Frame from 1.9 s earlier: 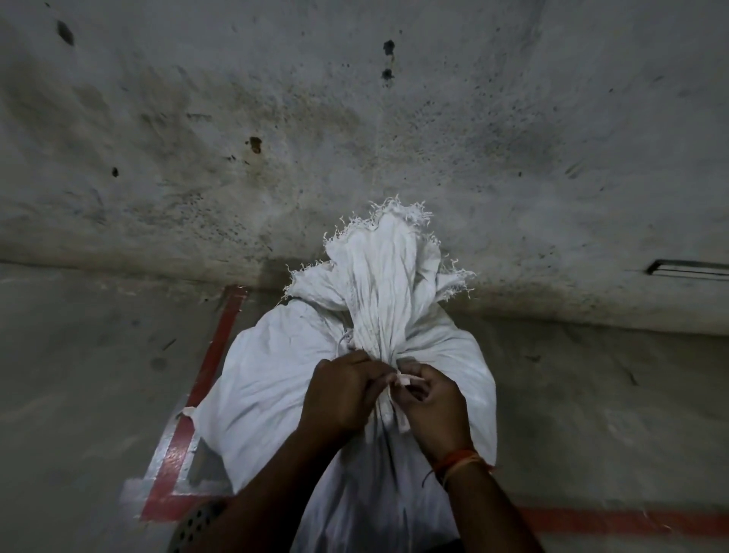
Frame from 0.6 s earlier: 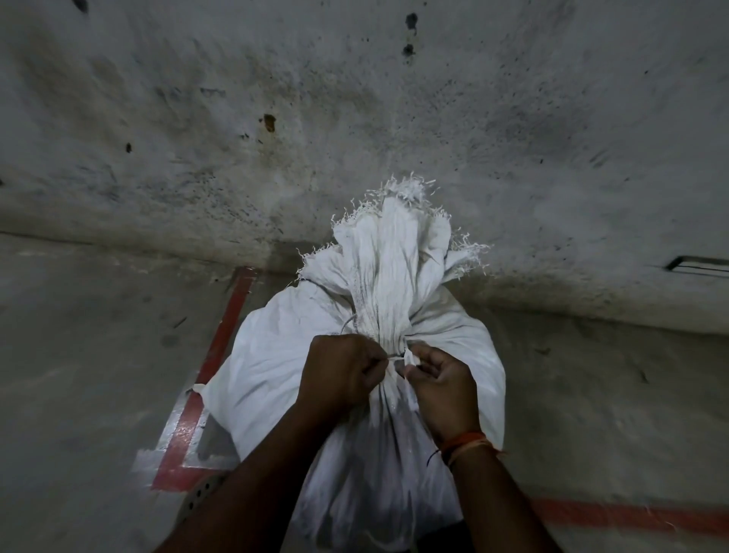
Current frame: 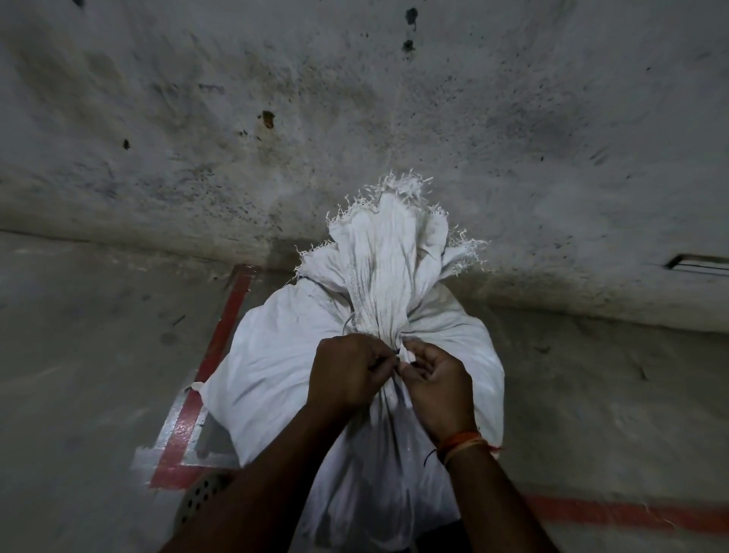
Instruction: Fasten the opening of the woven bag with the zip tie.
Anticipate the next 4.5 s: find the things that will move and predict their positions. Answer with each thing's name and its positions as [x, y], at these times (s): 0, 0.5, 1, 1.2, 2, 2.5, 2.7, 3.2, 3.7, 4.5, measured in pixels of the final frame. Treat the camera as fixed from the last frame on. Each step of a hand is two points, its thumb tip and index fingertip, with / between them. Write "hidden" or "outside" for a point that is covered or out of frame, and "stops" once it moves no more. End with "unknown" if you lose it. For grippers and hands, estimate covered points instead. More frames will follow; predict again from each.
white zip tie: [403, 355] [405, 351] [403, 358] [400, 361] [381, 355] [379, 345] [380, 344] [383, 345] stops
left hand: [394, 358]/[389, 357] [399, 348]/[395, 347] [395, 352]/[391, 345] [395, 354]/[356, 352] [374, 358]/[370, 365] [371, 346]/[369, 334] [371, 348]/[372, 334] [368, 341]/[375, 329] [368, 335]/[379, 328] [370, 336]/[381, 328]
right hand: [400, 362]/[404, 338] [417, 361]/[412, 347] [415, 366]/[410, 363] [413, 367]/[407, 366] [432, 407]/[425, 417] [421, 401]/[392, 379] [414, 394]/[383, 383] [394, 364]/[403, 370] [390, 358]/[398, 367] [388, 357]/[392, 365]

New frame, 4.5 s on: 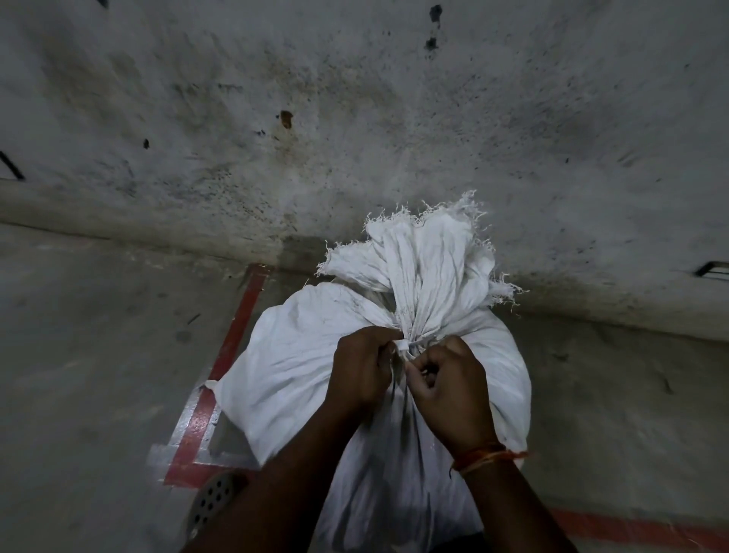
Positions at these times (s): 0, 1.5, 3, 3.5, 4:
white zip tie: [404, 347] [400, 345] [395, 359] stops
left hand: [390, 342]/[401, 335] [385, 343]/[397, 329] [399, 343]/[395, 343] [377, 320]/[376, 327] [378, 315]/[379, 309]
right hand: [408, 365]/[412, 373] [403, 357]/[401, 329] [384, 365]/[400, 357] [401, 373]/[413, 352] [424, 338]/[434, 336]

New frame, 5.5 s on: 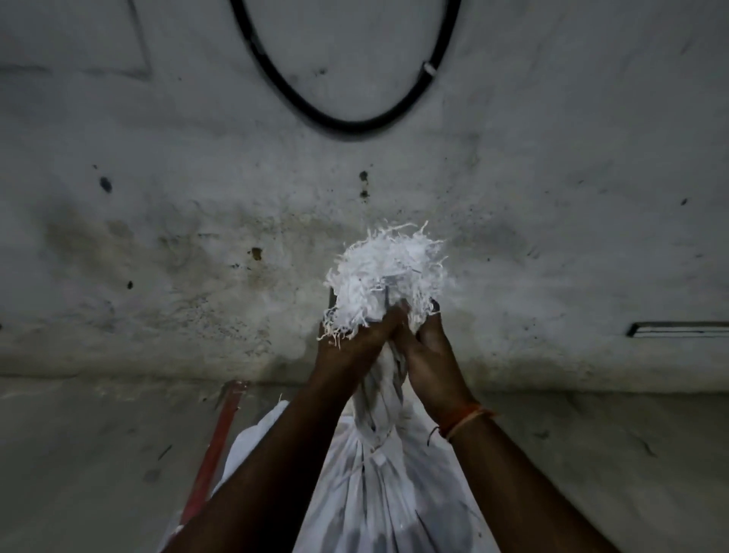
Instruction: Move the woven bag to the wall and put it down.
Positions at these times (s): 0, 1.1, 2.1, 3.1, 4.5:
white woven bag: [374, 445] [373, 472] [373, 483] [371, 496] [359, 508]
white zip tie: [378, 455] [383, 473] [384, 472] [388, 476] [365, 523]
left hand: [409, 302]/[386, 288] [359, 305]/[310, 308] [349, 333]/[360, 363] [365, 384]/[362, 394] [376, 481]/[361, 430]
right hand: [391, 315]/[394, 295] [390, 350]/[394, 341] [390, 365]/[394, 326] [379, 371]/[379, 353] [395, 413]/[390, 427]

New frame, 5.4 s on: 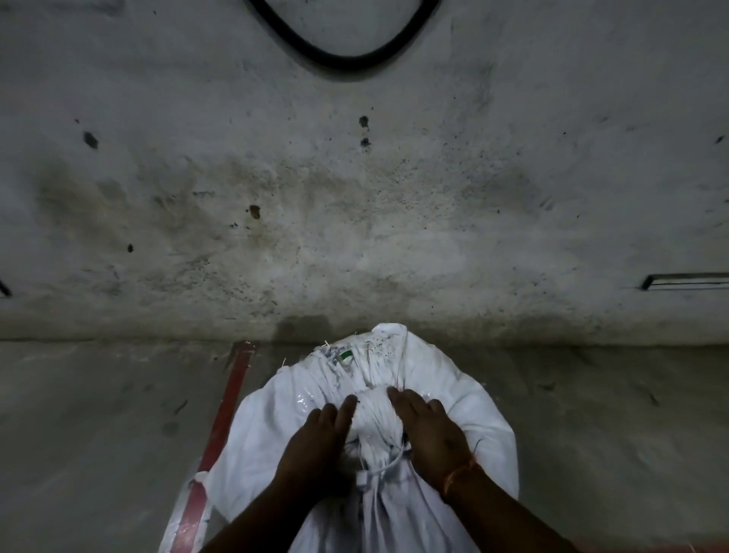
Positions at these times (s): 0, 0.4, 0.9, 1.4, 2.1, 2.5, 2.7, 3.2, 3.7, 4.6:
white woven bag: [364, 450] [365, 436] [381, 267] outside hidden hidden hidden hidden outside outside
white zip tie: [369, 474] [360, 456] [388, 276] outside hidden hidden hidden hidden outside outside
left hand: [352, 471]/[351, 384] [326, 466]/[342, 401] [367, 236]/[378, 247] unknown
right hand: [408, 432]/[390, 380] [420, 439]/[397, 395] [462, 254]/[433, 220] outside unknown

